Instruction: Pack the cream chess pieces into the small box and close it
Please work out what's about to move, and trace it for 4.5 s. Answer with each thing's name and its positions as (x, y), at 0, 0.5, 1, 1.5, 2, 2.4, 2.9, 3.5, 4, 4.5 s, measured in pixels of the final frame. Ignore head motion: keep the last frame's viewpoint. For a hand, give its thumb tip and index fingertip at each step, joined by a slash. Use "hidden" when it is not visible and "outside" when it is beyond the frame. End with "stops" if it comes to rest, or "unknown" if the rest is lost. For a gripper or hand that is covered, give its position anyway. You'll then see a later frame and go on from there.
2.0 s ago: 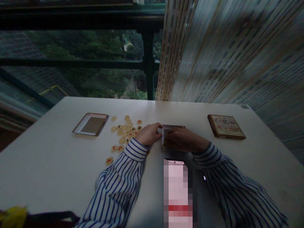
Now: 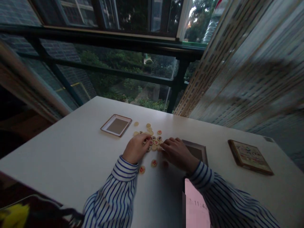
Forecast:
round cream chess piece with red character: hidden hidden (159, 147) (160, 141) (160, 142) (158, 142) (149, 150) (148, 157) (148, 157) hidden
left hand: (151, 141)/(153, 138) (151, 141)/(152, 140) (151, 141)/(152, 139) (156, 143)/(158, 138) (161, 147)/(161, 140) (157, 146)/(158, 140) (149, 152)/(151, 147) (148, 157)/(149, 152) (148, 158)/(149, 153) (149, 154)/(151, 147)
right hand: (163, 151)/(162, 149) (162, 151)/(161, 150) (162, 152)/(161, 153) (162, 142)/(159, 142) (162, 143)/(158, 142) (162, 142)/(159, 143) (162, 143)/(160, 142) (158, 152)/(156, 149) (158, 154)/(158, 153) (158, 154)/(159, 154)

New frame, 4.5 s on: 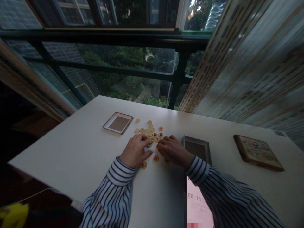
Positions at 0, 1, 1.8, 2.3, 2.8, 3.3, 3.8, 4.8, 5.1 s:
round cream chess piece with red character: (158, 146) (162, 136) (159, 139) (161, 145) stops
left hand: (151, 151)/(152, 143) (162, 142)/(161, 135) (161, 143)/(161, 139) (162, 146)/(161, 144) (163, 141)/(165, 139) (162, 140)/(166, 141) (165, 137)/(167, 134) (165, 129)/(164, 127) (165, 130)/(164, 129)
right hand: (159, 150)/(160, 151) (163, 137)/(161, 138) (165, 135)/(163, 136) (169, 132)/(167, 133) (171, 131)/(168, 132) (172, 131)/(169, 132) (174, 130)/(171, 131) (168, 136)/(166, 127) (167, 136)/(165, 129)

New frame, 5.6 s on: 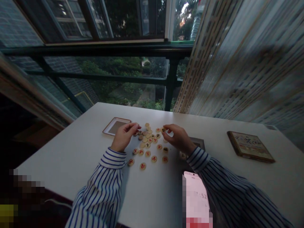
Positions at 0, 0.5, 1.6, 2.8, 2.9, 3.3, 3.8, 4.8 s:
round cream chess piece with black character: (164, 130) (166, 134) (164, 140) hidden hidden hidden hidden hidden
round cream chess piece: hidden hidden hidden (137, 134) (138, 135) (137, 135) (136, 136) (136, 143)
left hand: (139, 125)/(140, 126) (132, 130)/(133, 130) (132, 136)/(134, 134) (133, 136)/(135, 133) (134, 137)/(136, 133) (139, 140)/(138, 133) (137, 140)/(137, 135) (137, 144)/(136, 141)
right hand: (163, 133)/(163, 128) (165, 134)/(166, 133) (156, 130)/(154, 130) (138, 137)/(138, 136) (138, 135)/(137, 135) (137, 135)/(137, 137) (139, 134)/(139, 136) (141, 138)/(142, 138)

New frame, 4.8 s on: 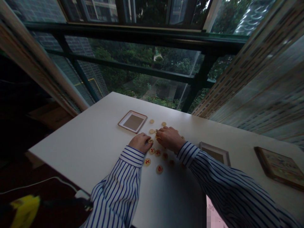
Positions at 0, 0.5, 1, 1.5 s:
left hand: (152, 143)/(151, 139) (152, 140)/(151, 134) (156, 138)/(156, 131) (155, 137)/(156, 132)

